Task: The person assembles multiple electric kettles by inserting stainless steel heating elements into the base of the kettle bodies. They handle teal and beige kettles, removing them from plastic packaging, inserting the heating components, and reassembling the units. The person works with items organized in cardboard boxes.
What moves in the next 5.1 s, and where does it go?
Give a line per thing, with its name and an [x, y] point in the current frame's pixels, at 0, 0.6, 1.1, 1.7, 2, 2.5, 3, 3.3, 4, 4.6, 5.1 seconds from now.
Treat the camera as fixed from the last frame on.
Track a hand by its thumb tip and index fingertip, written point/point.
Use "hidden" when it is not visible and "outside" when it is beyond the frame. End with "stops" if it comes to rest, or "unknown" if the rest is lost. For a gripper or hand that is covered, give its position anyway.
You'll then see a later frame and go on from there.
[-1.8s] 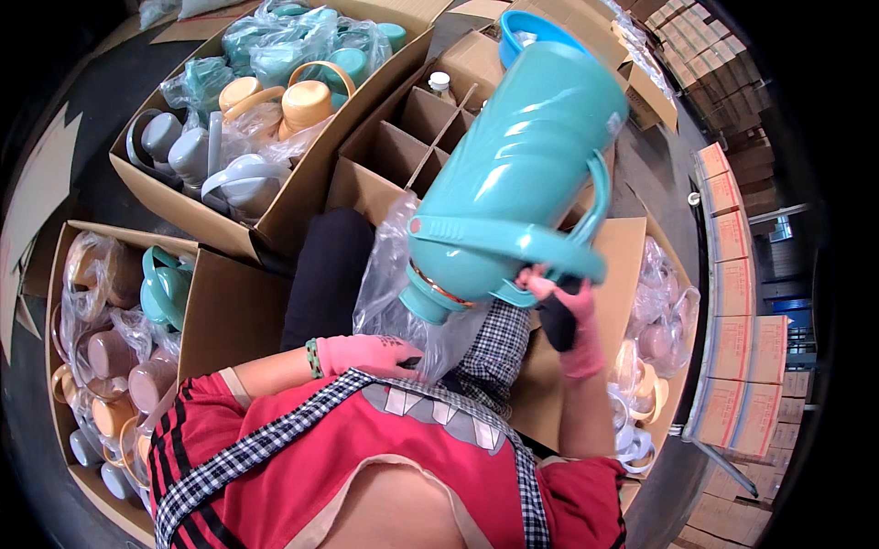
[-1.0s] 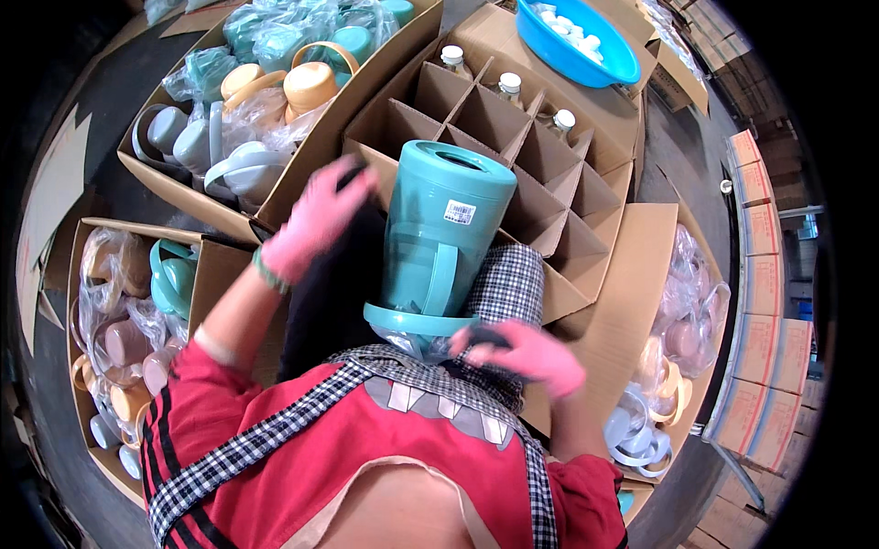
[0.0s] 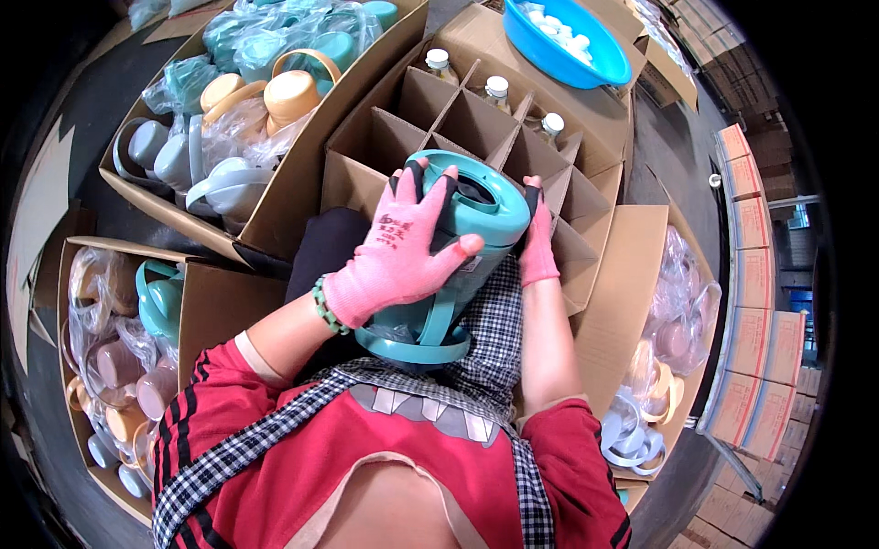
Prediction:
teal thermos body with handles: [439, 272] [429, 266] [429, 261] [422, 262] stops
teal threaded base cap: [470, 189] [462, 183] [458, 176] [477, 110] [424, 48] [392, 87] [394, 90] [367, 90] [262, 97] [324, 149] [312, 185]
shiny silver inner flask: [548, 135] [548, 135] [548, 135] [548, 135] [548, 135] [544, 135] [547, 142] [578, 110] [433, 61] [444, 165] [428, 212]
left hand: [454, 201]/[427, 158] [445, 185]/[426, 153] [438, 188]/[422, 138] [453, 193]/[436, 121] [415, 102]/[404, 79] [362, 112]/[375, 111] [360, 120]/[361, 123] [338, 103]/[357, 93] [320, 60]/[342, 73] [365, 140]/[382, 135] [352, 156]/[402, 154]
right hand: [539, 177]/[514, 178] [530, 180]/[507, 178] [532, 167]/[498, 163] [486, 134]/[509, 109] [514, 77]/[447, 106] [541, 117]/[558, 114] [541, 134]/[559, 127] [611, 96]/[629, 97] [492, 164]/[499, 119] [468, 195]/[477, 151] [427, 236]/[448, 203]

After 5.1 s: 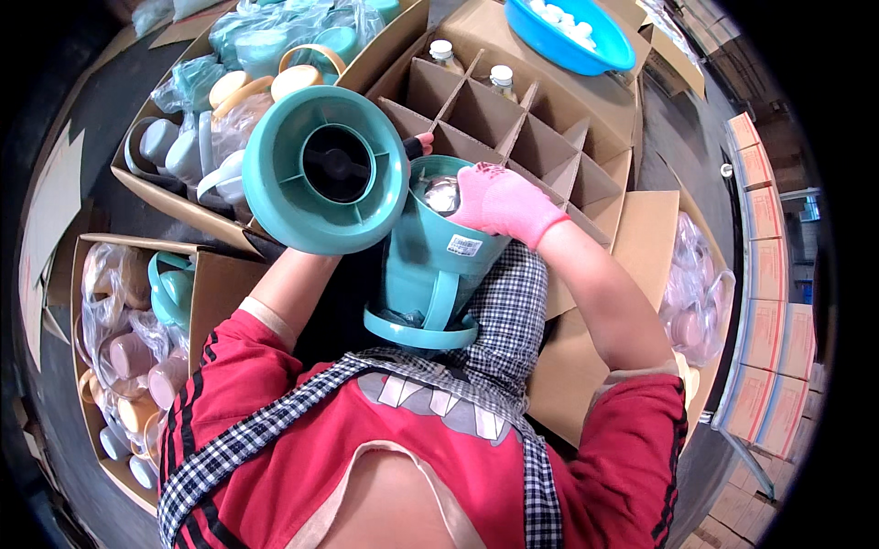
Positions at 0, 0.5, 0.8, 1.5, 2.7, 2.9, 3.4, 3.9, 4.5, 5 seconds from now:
teal thermos body with handles: [437, 261] [437, 261] [437, 261] [440, 251] [448, 251] [439, 245] [441, 255] [454, 250] [441, 250] [450, 256]
teal threaded base cap: [327, 169] [467, 79] [472, 158] [468, 166] [476, 170] [460, 161] [465, 172] [481, 172] [461, 169] [480, 178]
left hand: [366, 140]/[417, 139] [400, 78]/[393, 26] [438, 161]/[434, 106] [429, 171]/[432, 133] [438, 133]/[438, 140] [433, 115]/[437, 129] [440, 133]/[448, 144] [442, 125]/[444, 142] [429, 128]/[439, 138] [438, 138]/[442, 147]
right hand: [442, 222]/[464, 191] [589, 77]/[511, 68] [535, 144]/[501, 136] [530, 161]/[495, 150] [525, 164]/[504, 156] [523, 150]/[512, 142] [536, 167]/[508, 167] [532, 159]/[508, 157] [529, 166]/[507, 166] [537, 152]/[503, 153]

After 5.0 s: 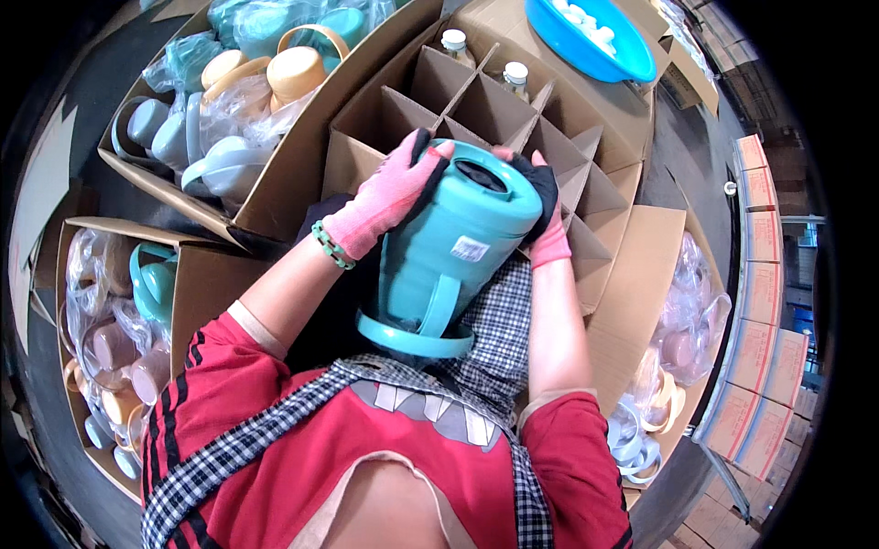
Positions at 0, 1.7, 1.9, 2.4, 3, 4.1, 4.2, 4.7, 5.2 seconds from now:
teal thermos body with handles: [442, 258] [424, 271] [447, 283] [439, 256] [423, 254] [446, 265] [442, 268] [440, 293] [441, 287]
teal threaded base cap: [481, 180] [459, 187] [495, 199] [474, 178] [451, 174] [493, 194] [489, 194] [512, 230] [505, 228]
left hand: [439, 136]/[442, 144] [423, 101]/[467, 139] [473, 226]/[465, 172] [429, 130]/[433, 130] [401, 118]/[412, 139] [460, 166]/[451, 149] [467, 178]/[456, 151] [463, 163]/[483, 187] [453, 160]/[477, 186]
right hand: [544, 156]/[507, 154] [535, 191]/[521, 172] [531, 188]/[505, 180] [562, 183]/[529, 172] [546, 183]/[514, 176] [556, 170]/[530, 172] [554, 170]/[530, 167] [503, 231]/[520, 223] [538, 239]/[526, 226]

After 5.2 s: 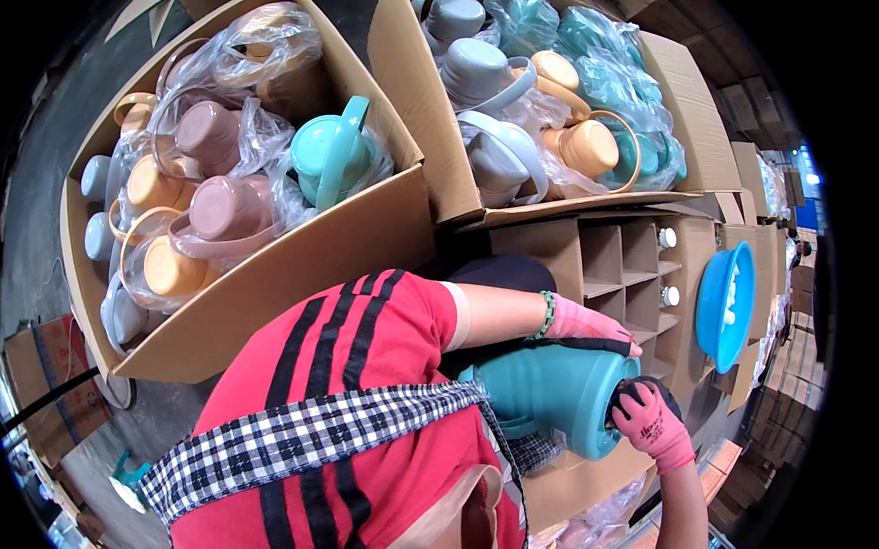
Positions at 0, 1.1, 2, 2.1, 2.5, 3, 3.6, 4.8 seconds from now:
teal thermos body with handles: [547, 394] [547, 366] [585, 506] [590, 508] [597, 505] [594, 485] [589, 433] [554, 438]
teal threaded base cap: [615, 404] [615, 379] hidden hidden hidden hidden hidden [618, 504]
clear plastic bag: [589, 396] [589, 396] [589, 396] [589, 396] [589, 396] [589, 396] [589, 396] [660, 362]
teal cup lid: hidden hidden [311, 131] [311, 131] [337, 119] [391, 98] [531, 69] [644, 152]
left hand: [639, 351]/[625, 367] [631, 329]/[615, 351] [335, 152]/[327, 133] [328, 156]/[320, 141] [331, 149]/[325, 142] [330, 139]/[327, 134] [468, 72]/[488, 63] [655, 279]/[645, 282]
right hand: [621, 424]/[622, 411] [523, 420]/[522, 402] [600, 511]/[626, 503] [604, 512]/[627, 506] [599, 532]/[610, 535] [591, 537]/[593, 542] [603, 506]/[613, 503] [550, 500]/[560, 508]

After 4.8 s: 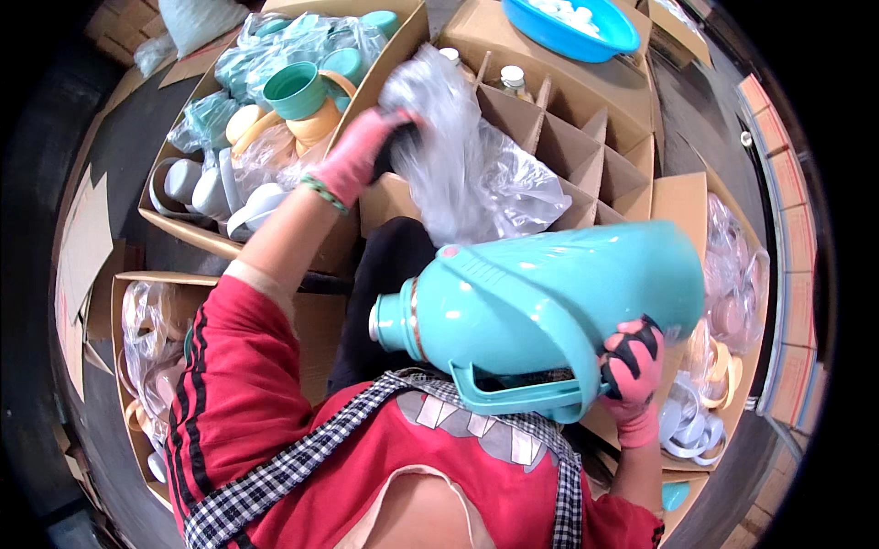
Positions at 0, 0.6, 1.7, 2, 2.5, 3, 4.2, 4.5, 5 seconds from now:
teal thermos body with handles: [543, 305] [498, 273] [505, 258] [505, 258] [505, 258] [505, 258] [505, 258] [505, 258] [497, 286]
teal threaded base cap: [680, 279] [607, 194] [602, 161] [602, 161] [602, 161] [602, 161] [602, 161] [602, 161] [610, 185]
clear plastic bag: [460, 158] [596, 100] [683, 94] [632, 48] [677, 60] [643, 38] [569, 107] [591, 167] [510, 191]
left hand: [414, 117]/[421, 126] [587, 93]/[585, 101] [567, 81]/[574, 86] [539, 55]/[549, 51] [524, 42]/[525, 50] [522, 51]/[529, 55] [506, 142]/[514, 134] [498, 134]/[500, 126] [389, 265]/[396, 256]
right hand: [592, 361]/[607, 360] [538, 352]/[533, 334] unknown

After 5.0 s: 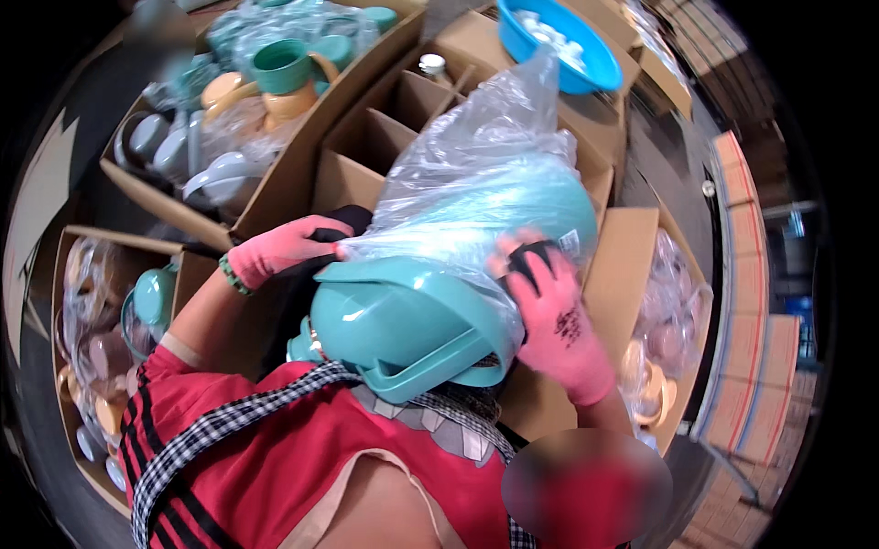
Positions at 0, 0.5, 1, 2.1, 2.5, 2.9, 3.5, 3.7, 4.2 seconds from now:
teal thermos body with handles: [446, 281] [384, 159] [434, 274] [403, 279] [405, 282] [406, 278] [421, 248] [319, 110] [70, 194]
clear plastic bag: [474, 192] [476, 200] [405, 303] [377, 324] [375, 331] [368, 315] [375, 291] [298, 155] [55, 258]
teal cup lid: [282, 67] [282, 67] [282, 67] [409, 200] [423, 213] [446, 226] [543, 155] hidden hidden
left hand: [342, 250]/[348, 243] [321, 278]/[308, 218] [301, 141]/[295, 114] [382, 147]/[390, 163] [417, 147]/[420, 71] [307, 221]/[311, 196] [134, 256]/[115, 249] [127, 298]/[136, 301] [166, 282]/[156, 278]
right hand: [528, 307]/[520, 267] [511, 176]/[516, 151] [454, 350]/[471, 316] [408, 359]/[414, 338] [406, 362]/[412, 341] [424, 354]/[421, 342] [445, 317]/[440, 281] [360, 219]/[349, 189] [64, 182]/[62, 207]

